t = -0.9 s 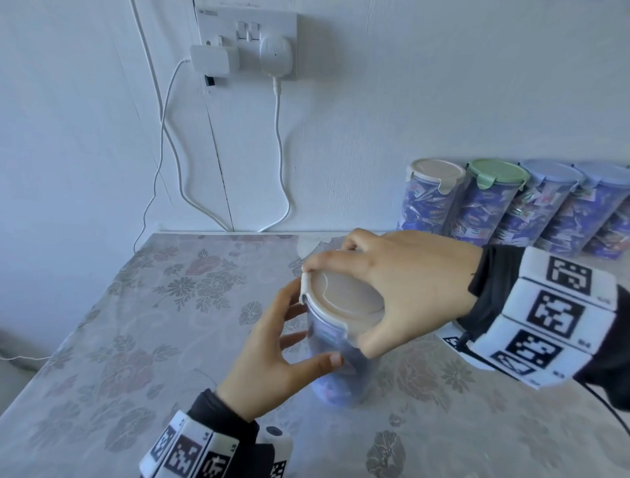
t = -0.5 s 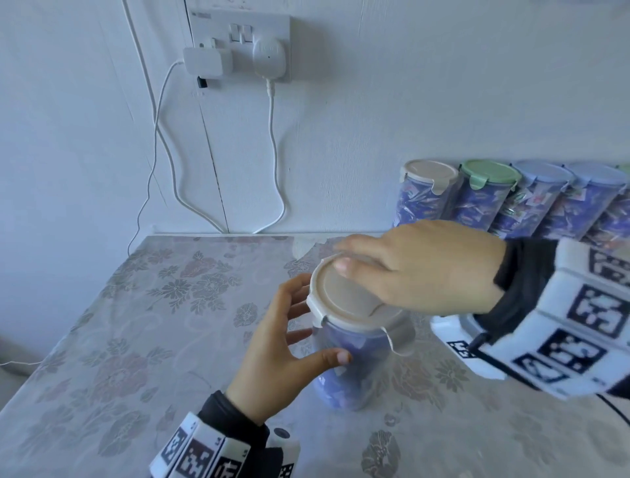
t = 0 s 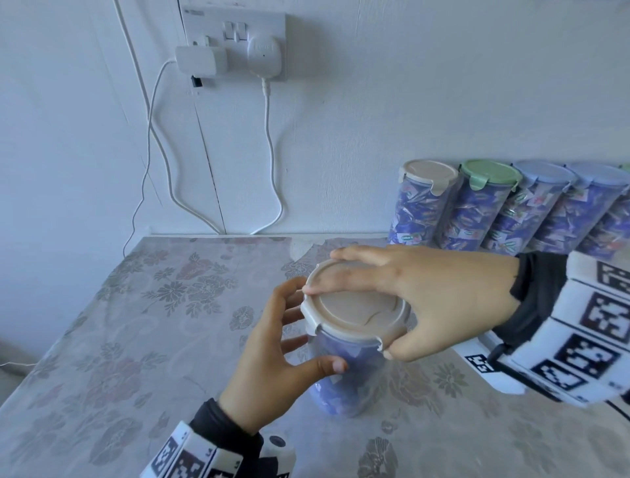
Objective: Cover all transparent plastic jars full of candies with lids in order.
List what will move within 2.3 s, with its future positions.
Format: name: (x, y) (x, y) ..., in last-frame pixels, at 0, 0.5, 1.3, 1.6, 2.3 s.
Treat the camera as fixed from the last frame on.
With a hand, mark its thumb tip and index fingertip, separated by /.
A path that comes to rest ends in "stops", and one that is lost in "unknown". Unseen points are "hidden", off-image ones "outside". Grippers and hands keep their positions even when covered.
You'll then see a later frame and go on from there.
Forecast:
clear plastic jar of candies: (348, 370) (354, 363) (387, 254) (382, 223) (372, 204)
beige clip-on lid: (356, 301) (357, 298) (388, 208) (381, 184) (372, 169)
left hand: (352, 374)/(314, 284) (346, 380)/(324, 280) (387, 266)/(365, 207) (384, 233)/(364, 186) (376, 215)/(351, 161)
right hand: (368, 349)/(320, 282) (379, 357)/(363, 249) (412, 253)/(419, 209) (401, 217)/(403, 187) (383, 199)/(394, 168)

